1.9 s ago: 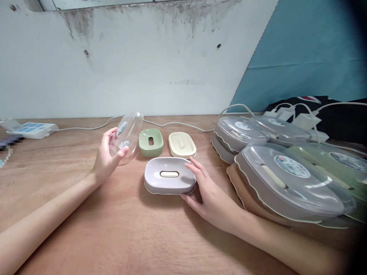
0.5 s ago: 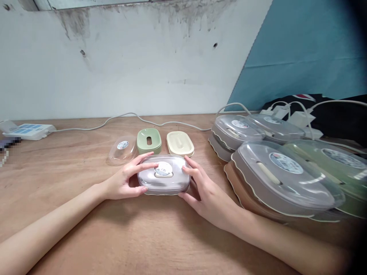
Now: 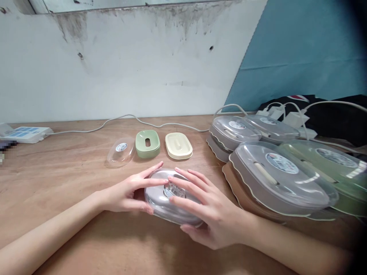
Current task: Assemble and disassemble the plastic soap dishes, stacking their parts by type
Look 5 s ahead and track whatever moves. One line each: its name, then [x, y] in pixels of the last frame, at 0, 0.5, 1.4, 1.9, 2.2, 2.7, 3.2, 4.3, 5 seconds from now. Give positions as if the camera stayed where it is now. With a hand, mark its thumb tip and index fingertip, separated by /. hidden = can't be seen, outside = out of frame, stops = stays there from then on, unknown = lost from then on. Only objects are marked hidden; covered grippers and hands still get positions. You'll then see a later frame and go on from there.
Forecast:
clear soap dish lid with sticker: [174, 193] [199, 183] [200, 143] stops
lavender slotted soap dish insert: [174, 199] [200, 188] [200, 148] stops
cream soap dish base: [178, 145] [180, 144] [171, 147] [170, 148] [170, 148] [170, 148] [171, 168] [169, 183] [168, 183]
left hand: [152, 209]/[168, 180] [174, 163]/[179, 155] [169, 170]/[170, 156] [160, 208]/[168, 178] [159, 205]/[167, 178] [160, 203]/[167, 177] [166, 178]/[167, 171] [160, 179]/[165, 160] [150, 159]/[147, 157]
right hand: [185, 221]/[170, 200] [197, 208]/[189, 181] [192, 187]/[191, 170] [180, 204]/[168, 183] [180, 204]/[168, 183] [179, 204]/[167, 183] [185, 192]/[180, 167] [180, 199]/[178, 168] [180, 200]/[178, 167]

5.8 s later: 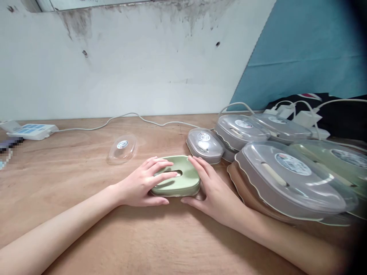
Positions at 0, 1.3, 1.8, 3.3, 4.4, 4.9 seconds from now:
green slotted soap dish insert: [175, 175] [172, 176] [172, 178] [172, 178] [171, 172] [174, 143]
cream soap dish base: [175, 195] [171, 194] [172, 196] [171, 196] [172, 194] [175, 159]
clear soap dish lid with sticker: [122, 150] [152, 145] [170, 170] [172, 172] [171, 165] [173, 136]
left hand: [169, 201]/[178, 175] [144, 153]/[150, 141] [159, 190]/[168, 165] [158, 195]/[172, 172] [168, 201]/[162, 149] [179, 163]/[159, 126]
right hand: [184, 196]/[189, 156] [185, 194]/[189, 158] [185, 194]/[199, 152] [185, 194]/[190, 164] [190, 200]/[177, 175] [188, 199]/[192, 162]

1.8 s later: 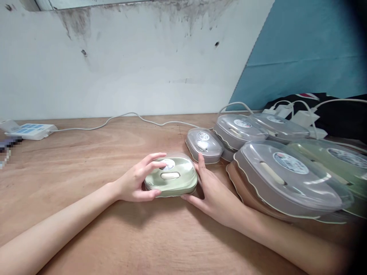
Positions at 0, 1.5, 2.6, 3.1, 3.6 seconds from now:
green slotted soap dish insert: [171, 177] [171, 178] [171, 172] [173, 143] [213, 137]
cream soap dish base: [171, 196] [171, 195] [172, 193] [175, 159] hidden
clear soap dish lid with sticker: [170, 170] [171, 172] [170, 165] [172, 136] [214, 129]
left hand: [158, 190]/[167, 164] [158, 194]/[171, 171] [168, 200]/[162, 149] [178, 163]/[158, 126] [212, 156]/[196, 117]
right hand: [184, 194]/[198, 152] [184, 193]/[189, 163] [190, 199]/[176, 174] [187, 198]/[191, 161] [181, 209]/[173, 182]

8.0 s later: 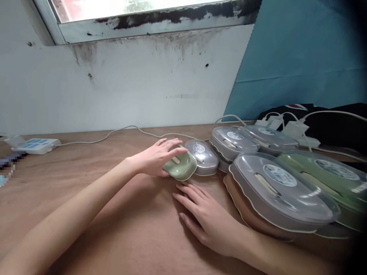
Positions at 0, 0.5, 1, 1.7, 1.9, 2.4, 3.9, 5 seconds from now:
clear soap dish lid with sticker: [201, 153] [201, 153] [201, 153] [201, 153] [201, 153] [201, 153] [208, 174] [117, 160]
lavender slotted soap dish insert: [202, 158] [202, 158] [202, 158] [202, 158] [202, 158] [202, 158] [210, 178] [169, 222]
green slotted soap dish insert: [179, 163] [172, 203] [167, 199] [167, 185] [162, 166] [145, 157] [152, 158] [152, 158]
cream soap dish base: hidden hidden [162, 221] [166, 199] [171, 189] [166, 194] [178, 161] [178, 161]
clear soap dish lid with sticker: [179, 158] [171, 196] [122, 157] [119, 163] [119, 163] [119, 163] [119, 163] hidden
left hand: [168, 173]/[186, 152] [169, 215]/[186, 176] [136, 156]/[118, 154] [164, 197]/[172, 165] [166, 167]/[166, 156] [157, 168]/[141, 159] [200, 205]/[207, 188] [127, 162]/[120, 151]
right hand: [184, 212]/[173, 200] [182, 223]/[190, 169] [178, 222]/[170, 199] [184, 204]/[190, 166] [193, 194]/[192, 165] [180, 214]/[173, 193] [206, 226]/[191, 221] [182, 237]/[169, 193]

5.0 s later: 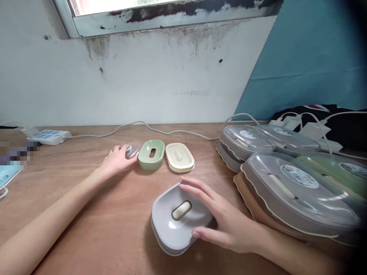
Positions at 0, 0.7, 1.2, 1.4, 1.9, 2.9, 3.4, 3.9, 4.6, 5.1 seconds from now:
lavender slotted soap dish insert: [181, 215] [183, 193] [185, 189] [185, 183] [166, 147] [162, 145] [158, 143] [160, 143] [157, 146] [157, 146]
cream soap dish base: [175, 251] [181, 214] [187, 207] [186, 196] [179, 204] [175, 209] [174, 202] [194, 152] [188, 151] [193, 150]
cream soap dish base: [179, 157] [179, 157] [179, 157] [179, 157] [179, 157] [179, 157] [179, 157] [179, 157] [185, 164] [193, 163]
left hand: [137, 156]/[129, 145] [155, 160]/[142, 139] [177, 205]/[182, 175] [178, 193]/[184, 176] [164, 155]/[163, 153] [169, 161]/[170, 149] [166, 159]/[167, 144] [178, 149]/[174, 136] [181, 178]/[181, 158] [189, 177]/[190, 156]
right hand: [193, 231]/[180, 188] [188, 216]/[184, 185] [191, 206]/[199, 166] [195, 196]/[203, 161] [208, 208]/[192, 194] [191, 246]/[173, 213] [190, 227]/[187, 225] [195, 171]/[192, 173] [189, 163]/[190, 161] [194, 190]/[190, 173]

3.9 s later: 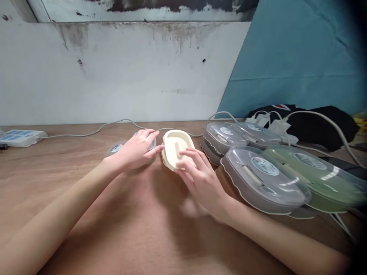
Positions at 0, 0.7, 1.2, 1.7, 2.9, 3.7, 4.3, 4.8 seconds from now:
cream soap dish base: [179, 149] [174, 148] [179, 147] [190, 147] stops
cream soap dish base: [167, 161] [171, 161] [179, 160] [191, 159] [190, 159] [190, 159] [190, 159] hidden
clear soap dish lid with sticker: [264, 174] [264, 174] [264, 174] [259, 172] [114, 151] stops
lavender slotted soap dish insert: [260, 183] [260, 183] [260, 183] [253, 181] [174, 193] [177, 182] [147, 133] [146, 138]
cream soap dish base: hidden hidden hidden hidden [167, 211] [169, 204] [173, 191] [189, 175]
left hand: [164, 147]/[160, 134] [167, 175]/[168, 155] [176, 173]/[176, 153] [185, 173]/[186, 151] [120, 146]/[110, 138] [142, 161]/[132, 132] [157, 134]/[143, 134] [160, 146]/[150, 136]
right hand: [179, 167]/[177, 169] [175, 160]/[176, 158] [180, 185]/[175, 169] [247, 182]/[265, 154] [183, 219]/[173, 180] [184, 205]/[183, 172] [187, 212]/[172, 183] [192, 188]/[185, 165]

